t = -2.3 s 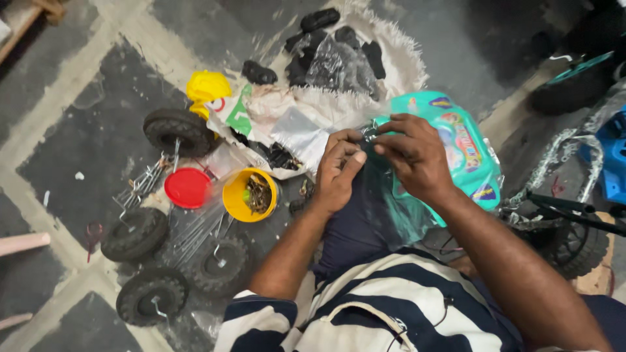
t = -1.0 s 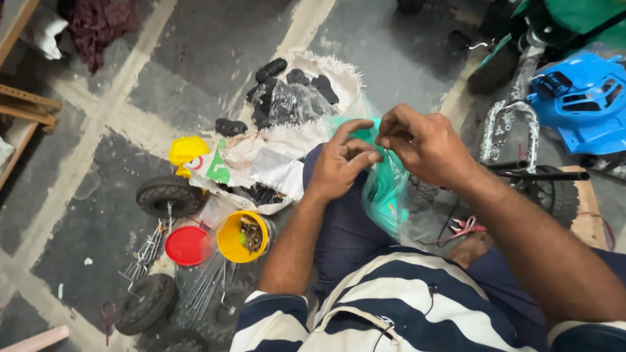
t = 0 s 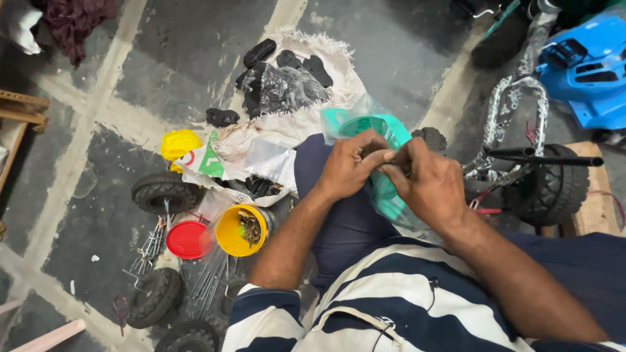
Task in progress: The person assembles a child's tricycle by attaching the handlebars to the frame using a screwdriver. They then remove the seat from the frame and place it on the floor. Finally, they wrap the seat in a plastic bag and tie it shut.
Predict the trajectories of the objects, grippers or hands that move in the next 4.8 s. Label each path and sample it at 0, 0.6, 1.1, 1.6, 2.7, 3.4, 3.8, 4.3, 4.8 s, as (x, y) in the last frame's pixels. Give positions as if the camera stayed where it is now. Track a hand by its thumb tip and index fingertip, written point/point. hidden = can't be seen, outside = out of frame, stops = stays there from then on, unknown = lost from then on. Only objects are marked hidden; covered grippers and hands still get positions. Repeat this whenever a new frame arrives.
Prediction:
teal tricycle seat in clear plastic bag: (379, 161) (388, 161) (396, 164) (365, 131) (367, 154) (365, 144) (364, 142) (380, 152) (377, 157)
left hand: (390, 154)/(385, 154) (390, 153)/(394, 144) (382, 154)/(386, 146) (357, 130)/(353, 137) (384, 193)/(369, 194) (382, 180)/(376, 182) (377, 181)/(373, 182) (383, 176)/(372, 177) (385, 179)/(374, 181)
right hand: (381, 170)/(405, 159) (403, 175)/(404, 165) (398, 172)/(406, 167) (385, 166)/(385, 157) (400, 188)/(394, 179) (385, 173)/(381, 164) (373, 169)/(373, 160) (404, 201)/(391, 187) (381, 190)/(392, 174)

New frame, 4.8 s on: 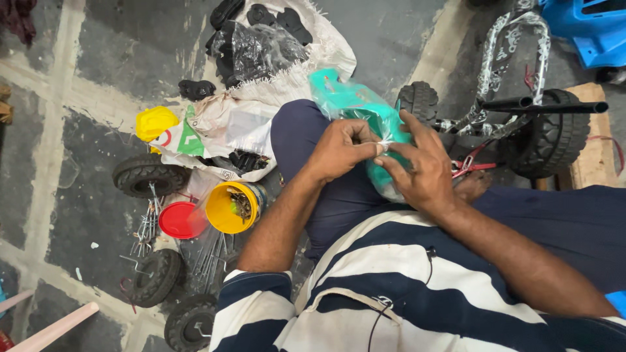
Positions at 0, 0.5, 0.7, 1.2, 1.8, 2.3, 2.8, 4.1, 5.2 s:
teal tricycle seat in clear plastic bag: (370, 125) (372, 128) (370, 124) (371, 120) (369, 119) (366, 120) (365, 122) (364, 133) (379, 77)
left hand: (381, 148)/(368, 152) (381, 147)/(368, 148) (378, 143)/(367, 143) (381, 140)/(375, 129) (375, 133)/(378, 125) (372, 131)/(368, 128) (381, 133)/(382, 129) (365, 93)/(363, 85) (358, 60)/(352, 60)
right hand: (377, 161)/(388, 143) (392, 148)/(398, 146) (396, 144)/(401, 143) (400, 136)/(406, 133) (409, 135)/(399, 124) (405, 134)/(404, 129) (396, 142)/(390, 131) (378, 94)/(385, 84) (369, 46)/(369, 49)

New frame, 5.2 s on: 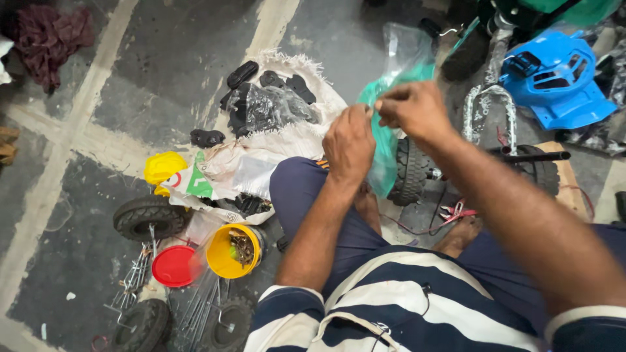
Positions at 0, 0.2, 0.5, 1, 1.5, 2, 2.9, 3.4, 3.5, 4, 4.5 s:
teal tricycle seat in clear plastic bag: (386, 127) (376, 135) (365, 131) (356, 129) (360, 132) (365, 130) (363, 134) (363, 131) (362, 128) (415, 87) (547, 77)
left hand: (369, 112)/(364, 112) (354, 135)/(355, 131) (346, 151)/(340, 148) (346, 143)/(344, 142) (349, 150)/(344, 144) (348, 155)/(349, 146) (349, 153)/(348, 146) (342, 151)/(338, 147) (341, 153)/(337, 148) (323, 113)/(281, 84) (391, 108)/(395, 86)
right hand: (378, 102)/(378, 105) (367, 129)/(362, 133) (351, 142)/(347, 141) (350, 149)/(349, 144) (353, 150)/(351, 149) (354, 150)/(354, 145) (353, 151)/(351, 149) (354, 152)/(357, 150) (354, 163)/(356, 148) (497, 90)/(511, 64) outside

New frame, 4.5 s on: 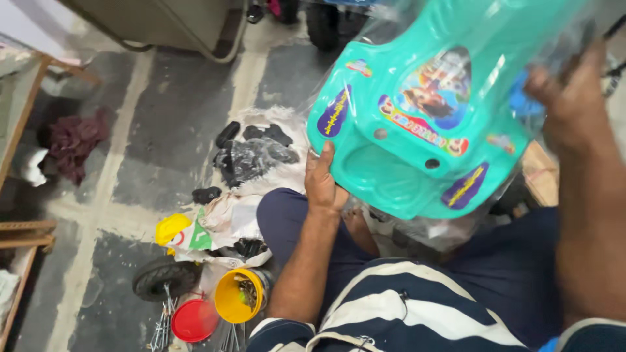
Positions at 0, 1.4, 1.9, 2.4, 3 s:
teal tricycle seat in clear plastic bag: (440, 93) (444, 136) (445, 136) (316, 93) (473, 125)
left hand: (329, 142)/(331, 124) (392, 217)/(396, 203) (393, 220)/(401, 212) (294, 177)/(307, 158) (412, 203)/(419, 192)
right hand: (534, 80)/(576, 30) (506, 140)/(528, 114) (510, 140)/(535, 110) (528, 137)/(522, 118) (552, 167)/(564, 123)

